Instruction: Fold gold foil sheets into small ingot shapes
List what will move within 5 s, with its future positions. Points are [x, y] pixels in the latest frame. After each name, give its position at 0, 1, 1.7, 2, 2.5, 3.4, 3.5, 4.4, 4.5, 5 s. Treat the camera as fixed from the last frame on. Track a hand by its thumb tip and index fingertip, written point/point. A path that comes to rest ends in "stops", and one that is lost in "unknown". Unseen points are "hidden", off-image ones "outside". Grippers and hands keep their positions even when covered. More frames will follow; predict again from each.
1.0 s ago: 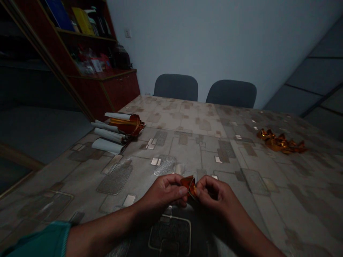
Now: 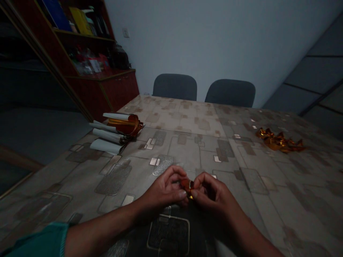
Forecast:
folded gold foil ingot: [188, 188] [186, 190] [184, 185] [188, 181] [186, 181] [186, 181] [186, 182] [191, 182] [191, 181] [188, 180]
left hand: [187, 195]/[185, 179] [185, 188]/[194, 191] [177, 174]/[186, 186] [187, 184]/[192, 187] [188, 184]/[194, 193] [186, 184]/[189, 198] [185, 182]/[187, 196] [185, 184]/[181, 184] [185, 183]/[182, 183] [185, 178]/[182, 181]
right hand: [187, 191]/[195, 194] [200, 184]/[190, 183] [193, 188]/[197, 191] [193, 186]/[193, 188] [194, 188]/[198, 192] [190, 193]/[197, 195] [191, 193]/[193, 189] [192, 187]/[191, 187] [193, 188]/[190, 187] [187, 191]/[181, 194]

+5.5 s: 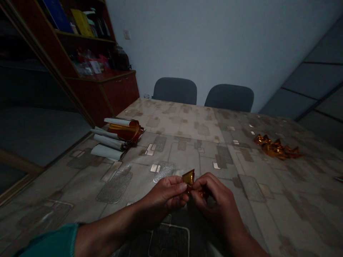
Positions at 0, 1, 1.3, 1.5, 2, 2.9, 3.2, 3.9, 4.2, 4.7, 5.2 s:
folded gold foil ingot: [190, 181] [191, 181] [191, 181] [191, 183] [192, 192] stops
left hand: [188, 184]/[187, 187] [188, 187]/[184, 190] [190, 188]/[186, 191] [190, 189]/[188, 191] [190, 191]/[191, 196] [194, 195]/[191, 202] [193, 195]/[190, 202] [194, 197]/[194, 205] [194, 197]/[196, 205] [193, 194]/[190, 197] [194, 200]/[189, 201]
right hand: [197, 189]/[195, 195] [199, 190]/[205, 197] [196, 189]/[201, 195] [192, 190]/[199, 198] [197, 185]/[193, 190] [189, 196]/[195, 194] [190, 196]/[196, 193] [191, 193]/[195, 193] [190, 192]/[195, 193] [191, 194]/[194, 191] [189, 192]/[193, 194]

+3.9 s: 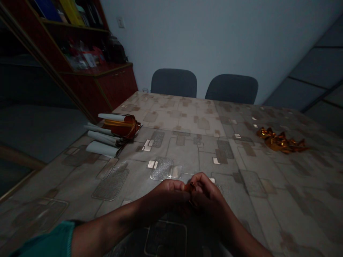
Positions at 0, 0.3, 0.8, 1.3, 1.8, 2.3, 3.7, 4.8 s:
left hand: [192, 195]/[193, 202] [192, 195]/[195, 202] [191, 191]/[189, 194] [192, 197]/[187, 198] [189, 191]/[193, 197] [187, 187]/[192, 188] [184, 186]/[183, 180] [182, 184]/[189, 180]
right hand: [189, 191]/[193, 191] [188, 190]/[193, 190] [189, 192]/[193, 188] [188, 190]/[191, 191] [193, 183]/[193, 188] [187, 204]/[189, 181] [198, 192]/[194, 190] [194, 188]/[194, 187]

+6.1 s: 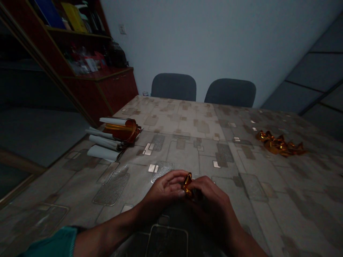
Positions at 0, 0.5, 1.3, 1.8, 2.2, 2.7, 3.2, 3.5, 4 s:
folded gold foil ingot: [188, 186] [185, 181] [187, 183] [189, 182] [188, 184] [193, 178] [228, 154] [211, 161] [197, 171]
left hand: [186, 193]/[187, 175] [182, 190]/[187, 173] [187, 192]/[191, 176] [185, 186]/[181, 180] [187, 187]/[181, 182] [182, 176]/[183, 174] [185, 186]/[185, 182] [189, 182]/[190, 181] [194, 171]/[190, 171]
right hand: [190, 199]/[186, 196] [192, 206]/[190, 187] [191, 200]/[193, 175] [194, 190]/[190, 185] [193, 191]/[189, 187] [200, 179]/[199, 181] [232, 156]/[237, 158] [217, 167]/[219, 168] [201, 179]/[201, 182]

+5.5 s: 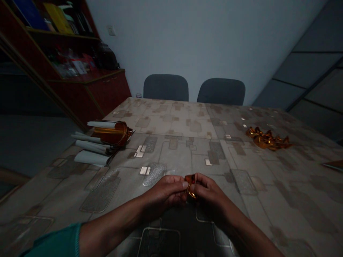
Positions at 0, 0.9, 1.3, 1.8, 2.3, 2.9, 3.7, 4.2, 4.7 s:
left hand: [190, 183]/[191, 191] [190, 187]/[192, 191] [190, 188]/[192, 189] [186, 186]/[193, 184] [186, 187]/[190, 188] [185, 183]/[190, 182] [189, 185]/[182, 185] stops
right hand: [188, 185]/[189, 187] [189, 188]/[189, 190] [189, 188]/[188, 189] [194, 180]/[190, 180] [194, 179]/[192, 184] [190, 182]/[190, 184] [186, 185]/[191, 183] stops

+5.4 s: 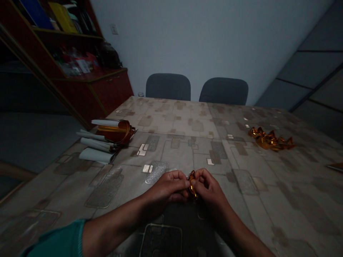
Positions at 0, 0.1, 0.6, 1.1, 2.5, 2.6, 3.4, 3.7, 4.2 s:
folded gold foil ingot: [192, 184] [192, 185] [191, 176] [187, 174] [189, 184] [190, 184] [186, 186] [186, 185] [188, 183]
left hand: [193, 182]/[185, 184] [192, 182]/[184, 183] [189, 175]/[184, 176] [186, 173]/[178, 167] [188, 178]/[185, 175] [189, 179]/[186, 178] [187, 180]/[189, 176] [188, 178]/[190, 177] [185, 182]/[187, 175]
right hand: [188, 181]/[196, 182] [190, 180]/[194, 183] [201, 173]/[195, 177] [189, 188]/[195, 183] [195, 179]/[196, 185] [192, 181]/[195, 186] [193, 181]/[190, 176] [192, 182]/[191, 178] [195, 179]/[191, 172]

